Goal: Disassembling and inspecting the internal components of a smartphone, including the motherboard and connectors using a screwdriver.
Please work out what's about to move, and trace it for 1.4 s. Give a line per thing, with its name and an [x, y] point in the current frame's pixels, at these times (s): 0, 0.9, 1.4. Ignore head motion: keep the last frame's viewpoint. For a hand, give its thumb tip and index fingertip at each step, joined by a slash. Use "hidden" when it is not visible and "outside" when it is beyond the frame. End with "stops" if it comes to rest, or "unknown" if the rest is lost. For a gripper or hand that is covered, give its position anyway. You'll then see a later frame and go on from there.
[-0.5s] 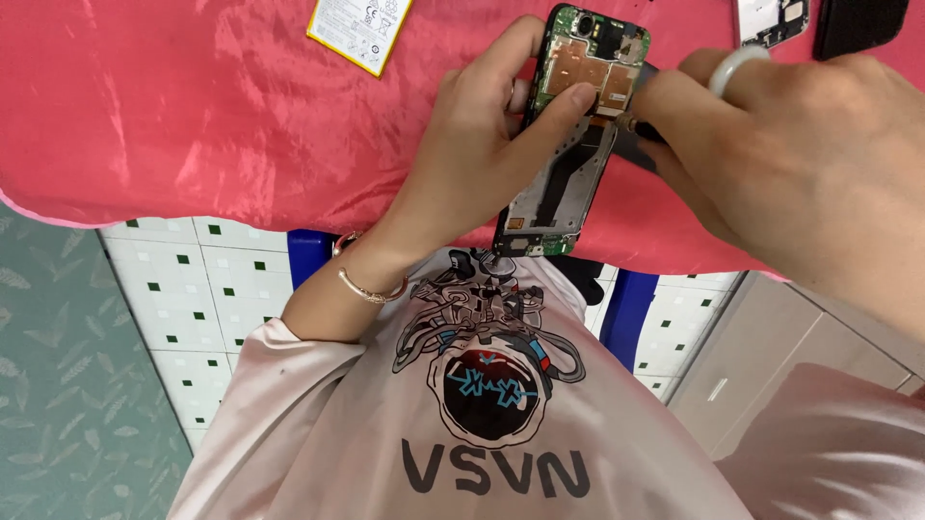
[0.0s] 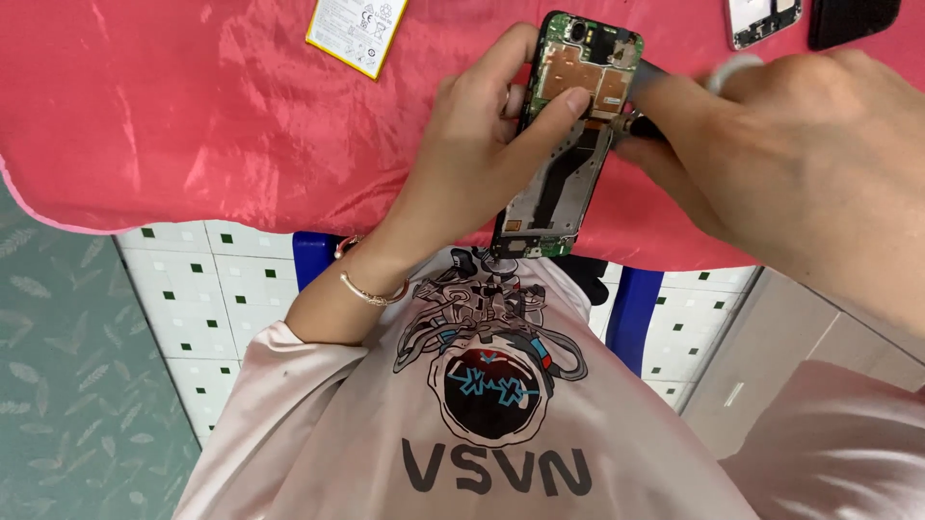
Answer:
opened smartphone with exposed motherboard: [568, 134] [547, 155] [549, 145]
small screwdriver: [636, 126] [602, 152] [601, 142]
left hand: [581, 94]/[553, 101] [558, 126]/[532, 125] [558, 116]/[535, 112]
right hand: [625, 136]/[708, 125] [625, 169]/[638, 163] [619, 155]/[629, 137]

